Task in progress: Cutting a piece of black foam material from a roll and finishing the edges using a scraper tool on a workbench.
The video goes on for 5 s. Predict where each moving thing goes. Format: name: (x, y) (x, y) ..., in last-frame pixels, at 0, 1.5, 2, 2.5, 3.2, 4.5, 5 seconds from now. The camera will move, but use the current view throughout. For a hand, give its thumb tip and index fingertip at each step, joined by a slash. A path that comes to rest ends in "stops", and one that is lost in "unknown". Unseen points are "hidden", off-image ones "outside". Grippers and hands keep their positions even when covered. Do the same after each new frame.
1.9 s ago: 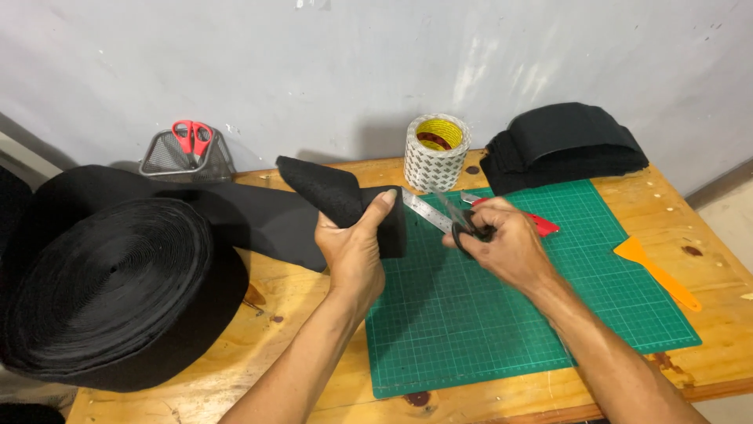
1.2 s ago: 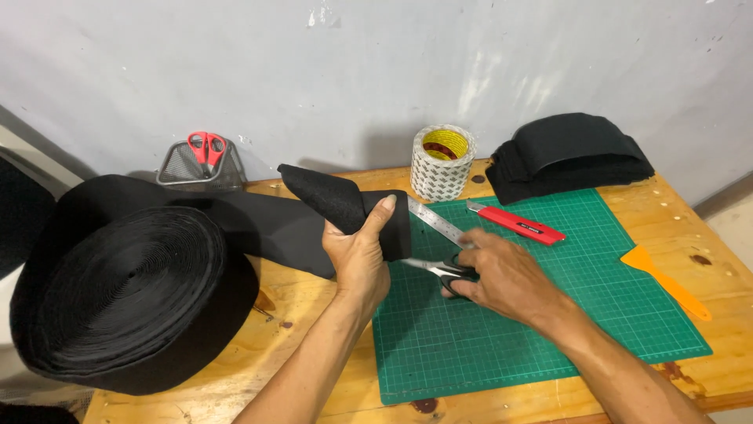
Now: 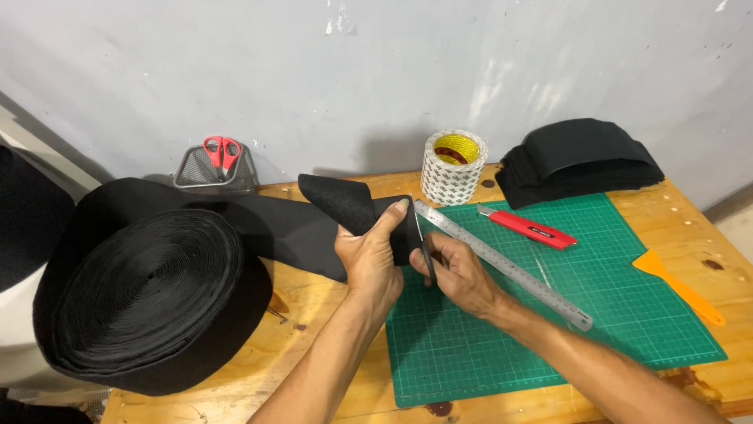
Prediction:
black foam strip piece: (360, 210) (362, 208) (365, 208) (365, 208) (389, 210) (392, 220) (396, 219)
black-handled scissors: (425, 249) (427, 248) (430, 250) (432, 248) (448, 228) (462, 287) (462, 287)
left hand: (409, 202)/(377, 206) (411, 207)/(381, 210) (413, 208)/(383, 208) (412, 210)/(382, 209) (437, 222)/(407, 212) (437, 218)/(415, 228) (426, 209)/(403, 215)
right hand: (406, 253)/(417, 271) (412, 253)/(425, 279) (418, 249)/(424, 276) (415, 255)/(430, 277) (447, 257)/(470, 218) (442, 250)/(445, 254) (452, 232)/(452, 230)

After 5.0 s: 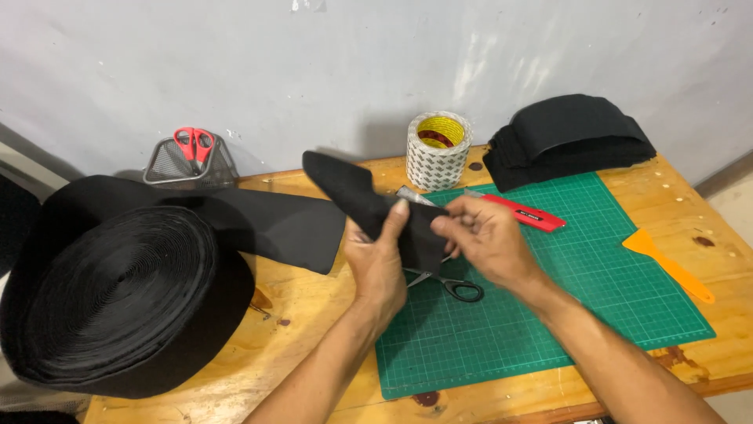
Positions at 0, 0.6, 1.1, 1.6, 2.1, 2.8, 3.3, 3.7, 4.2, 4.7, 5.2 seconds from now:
black foam strip piece: (376, 210) (411, 193) (413, 191) (419, 175) (414, 184) (416, 192) (417, 193) (421, 196) (421, 195) (420, 198) (406, 199)
left hand: (407, 199)/(384, 206) (359, 188)/(354, 190) (348, 183)/(353, 186) (353, 180)/(364, 182) (360, 191)/(316, 163) (354, 189)/(339, 168) (347, 186)/(339, 164) (352, 191)/(340, 170) (353, 187)/(347, 174) (341, 186)/(339, 183) (334, 184)/(328, 175)
right hand: (436, 222)/(436, 219) (494, 180)/(488, 182) (497, 179)/(491, 181) (511, 165)/(501, 166) (498, 186)/(507, 155) (498, 183)/(503, 172) (500, 182)/(506, 175) (505, 180)/(508, 149) (506, 182)/(509, 162) (502, 183)/(505, 176) (492, 184)/(486, 194)

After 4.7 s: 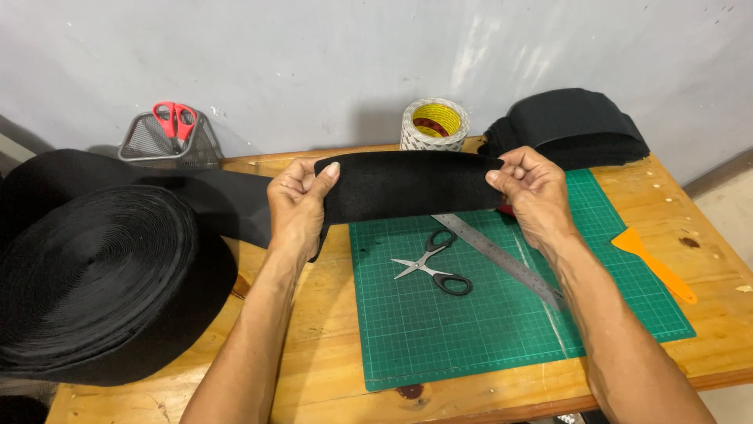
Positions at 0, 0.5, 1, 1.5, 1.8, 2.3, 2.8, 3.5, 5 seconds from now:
black foam strip piece: (411, 185) (396, 186) (362, 150) (394, 270) (414, 310) (418, 282) (413, 277) (399, 288) (410, 276)
black-handled scissors: (432, 266) (432, 266) (436, 256) (512, 219) (543, 236) stops
orange plastic scraper: (652, 263) (652, 263) (652, 263) (652, 263) (652, 263) (652, 263) (649, 260) (388, 261) (474, 292)
left hand: (328, 169)/(327, 165) (321, 166)/(315, 157) (282, 146)/(273, 139) (350, 218)/(351, 207) (367, 259)/(367, 251) (368, 242)/(367, 235) (380, 262)/(370, 214) (366, 265)/(369, 246) (371, 270)/(370, 242)
right hand: (495, 172)/(499, 165) (485, 173)/(479, 183) (438, 264)/(437, 259) (522, 225)/(525, 220) (511, 209)/(520, 201) (623, 217)/(619, 231) (648, 282)/(663, 253) (404, 258)/(405, 262) (531, 301)/(506, 314)

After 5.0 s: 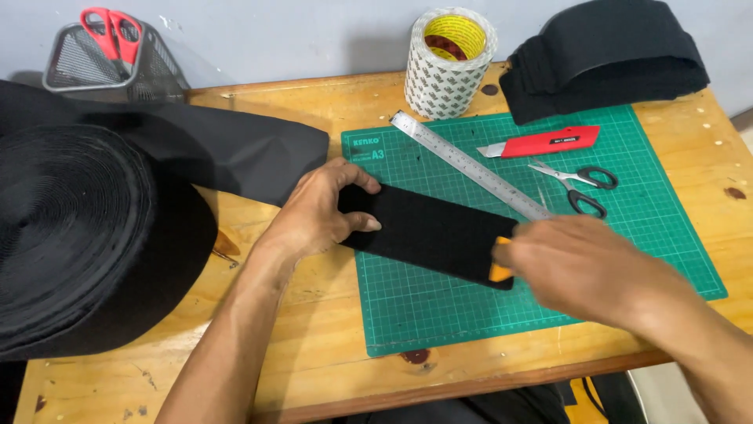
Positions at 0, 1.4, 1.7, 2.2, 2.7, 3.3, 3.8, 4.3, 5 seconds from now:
black foam strip piece: (421, 233) (422, 235) (426, 233) (424, 236) (408, 210) (406, 218) (409, 235) (416, 230) (417, 228)
orange plastic scraper: (504, 259) (455, 233) (563, 261) (574, 264) (558, 253) (483, 242) (387, 201) (520, 271) (501, 267)
left hand: (376, 227)/(375, 193) (376, 229)/(378, 194) (379, 230)/(378, 193) (426, 278)/(405, 211) (400, 220)/(388, 191) (369, 199)/(312, 109) (371, 221)/(350, 206) (383, 220)/(349, 208) (384, 214)/(350, 205)
right hand: (562, 264)/(530, 277) (465, 223)/(454, 228) (582, 254)/(571, 267) (556, 271)/(538, 257) (533, 264)/(530, 235) (493, 256)/(478, 253) (401, 197)/(413, 203) (577, 262)/(540, 271) (556, 269)/(525, 279)

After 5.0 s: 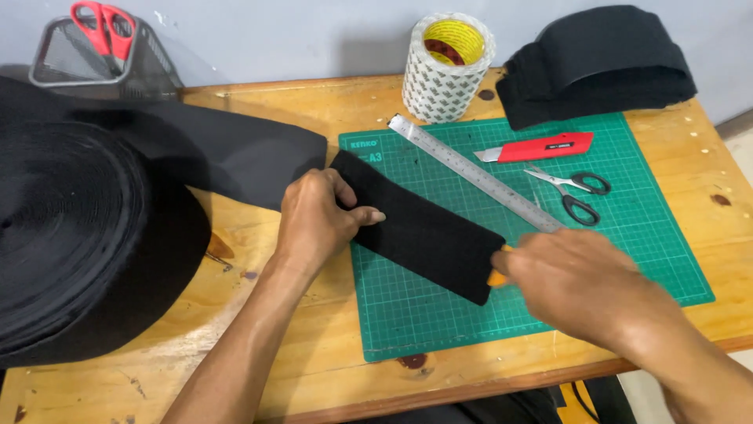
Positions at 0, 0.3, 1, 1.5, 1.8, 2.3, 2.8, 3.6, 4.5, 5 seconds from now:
black foam strip piece: (414, 231) (397, 220) (406, 222) (416, 232) (405, 235) (418, 229) (411, 238) (412, 236) (419, 231) (410, 223)
orange plastic scraper: (500, 271) (413, 248) (440, 258) (528, 304) (424, 225) (554, 291) (405, 208) (430, 220) (510, 285) (421, 266)
right hand: (552, 272)/(521, 283) (447, 240)/(443, 258) (455, 264)/(444, 274) (578, 304)/(547, 322) (440, 225)/(441, 236) (595, 295)/(586, 313) (412, 203)/(415, 207) (446, 221)/(445, 224) (565, 282)/(553, 301) (455, 267)/(451, 293)

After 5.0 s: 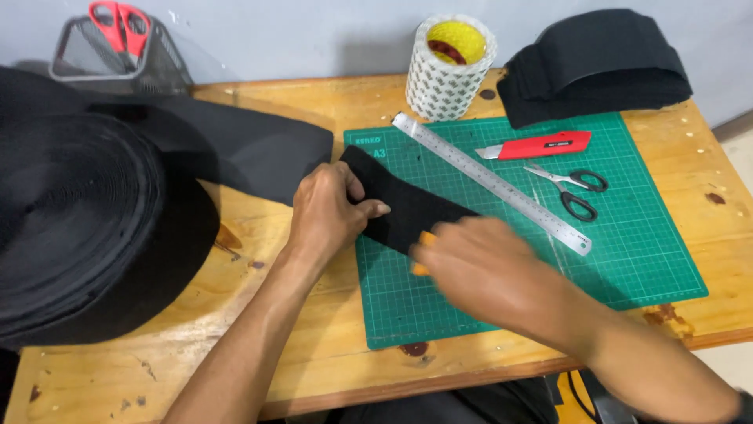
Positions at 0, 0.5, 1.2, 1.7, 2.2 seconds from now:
black foam strip piece: (412, 216) (423, 226) (404, 146) (433, 145) (453, 147)
orange plastic scraper: (422, 254) (619, 230) (675, 258) stops
left hand: (382, 208)/(353, 200) (377, 196)/(358, 193) (335, 137)/(326, 140) (346, 133)/(332, 135) (369, 148)/(371, 152)
right hand: (455, 257)/(451, 283) (635, 235)/(643, 241) (506, 157)/(474, 155) (522, 158)/(540, 148) (525, 153)/(543, 127)

